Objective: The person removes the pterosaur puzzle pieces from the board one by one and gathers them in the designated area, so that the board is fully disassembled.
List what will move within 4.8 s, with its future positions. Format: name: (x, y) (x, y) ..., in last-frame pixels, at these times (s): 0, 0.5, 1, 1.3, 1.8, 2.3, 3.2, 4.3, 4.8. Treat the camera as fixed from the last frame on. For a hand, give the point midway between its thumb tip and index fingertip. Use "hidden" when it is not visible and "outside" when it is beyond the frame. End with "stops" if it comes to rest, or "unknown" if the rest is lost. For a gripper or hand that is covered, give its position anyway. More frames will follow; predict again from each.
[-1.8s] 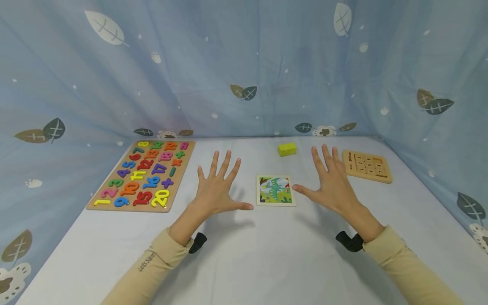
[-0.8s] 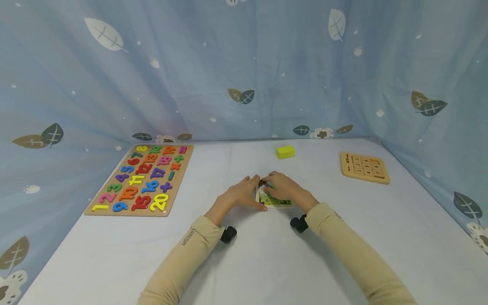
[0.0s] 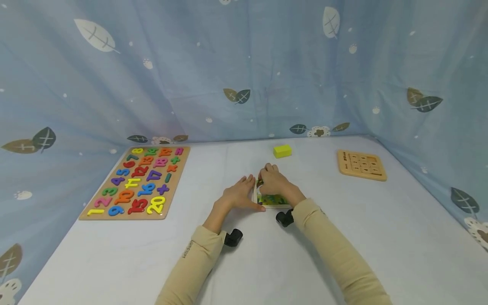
puzzle piece with brown and green tree: (260, 181) (260, 180) (259, 180) (264, 177) (280, 176) (297, 176) (298, 180) stops
right hand: (261, 187) (259, 185) (254, 184) (259, 181) (276, 180) (293, 180) (295, 183) (266, 186) (270, 187)

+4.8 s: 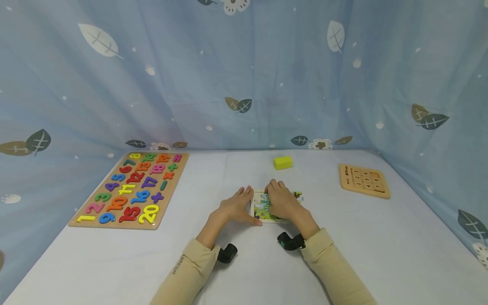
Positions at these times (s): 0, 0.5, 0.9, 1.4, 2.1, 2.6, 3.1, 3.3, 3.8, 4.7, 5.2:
puzzle piece with pterosaur head: (269, 195) (270, 195) (270, 196) (272, 195) (271, 195) (270, 195) (268, 193) (271, 190) (288, 186) (310, 191) (311, 193)
right hand: (268, 199) (264, 196) (262, 198) (264, 197) (264, 197) (265, 196) (266, 195) (267, 191) (285, 187) (309, 193) (311, 195)

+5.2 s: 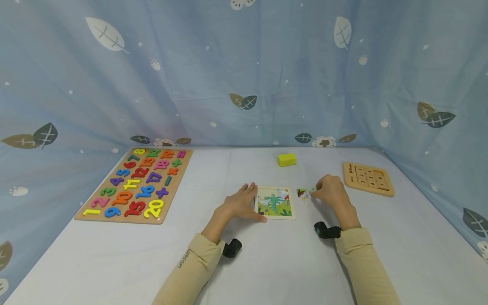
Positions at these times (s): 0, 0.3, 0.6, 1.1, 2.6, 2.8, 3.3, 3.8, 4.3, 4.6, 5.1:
pale puzzle piece with red spot: (284, 193) (284, 193) (284, 193) (284, 193) (285, 193) (284, 193) (284, 192) (283, 192) (286, 191) (288, 189) (295, 187)
right hand: (315, 193) (316, 193) (315, 192) (302, 188) (279, 195) (278, 195) (279, 195) (278, 195) (279, 193) (281, 192) (289, 193)

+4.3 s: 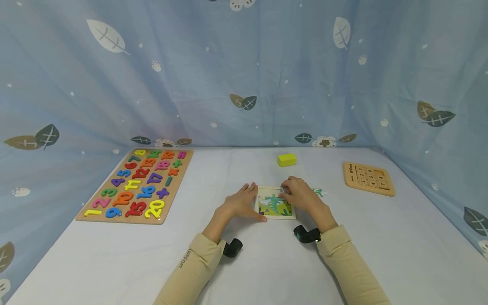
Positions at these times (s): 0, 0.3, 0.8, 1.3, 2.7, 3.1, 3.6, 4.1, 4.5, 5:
pale puzzle piece with red spot: (286, 191) (288, 189) (295, 187) (305, 186) (330, 190) (332, 190) stops
right hand: (279, 193) (281, 192) (289, 193) (301, 189) (326, 192) (329, 194) (330, 195) (330, 193) (323, 186) (310, 183)

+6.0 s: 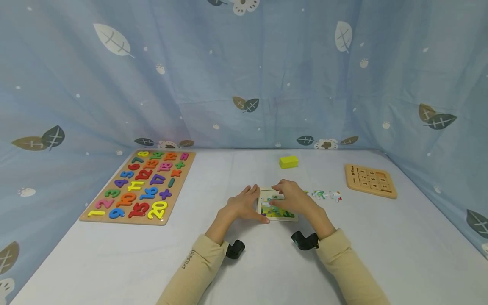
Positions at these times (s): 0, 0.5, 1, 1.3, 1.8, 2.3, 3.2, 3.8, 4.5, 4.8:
puzzle piece with pterosaur wing tip: (266, 204) (268, 203) (268, 202) (268, 201) (269, 200) (268, 201) (293, 194) (305, 201) (304, 204) (304, 205)
right hand: (270, 196) (264, 203) (263, 205) (263, 204) (263, 202) (261, 203) (289, 201) (304, 208) stops

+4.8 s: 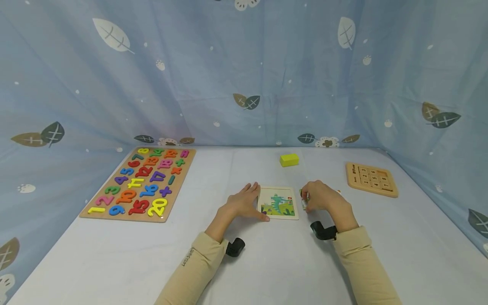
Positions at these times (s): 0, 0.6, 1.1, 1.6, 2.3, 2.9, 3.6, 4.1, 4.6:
puzzle piece with teal pterosaur body: (278, 202) (278, 202) (278, 202) (277, 201) (278, 200) (277, 198) (290, 194) (310, 196) (325, 204)
right hand: (306, 209) (303, 207) (290, 202) (274, 200) (272, 203) (271, 203) (283, 198) (304, 199) (319, 208)

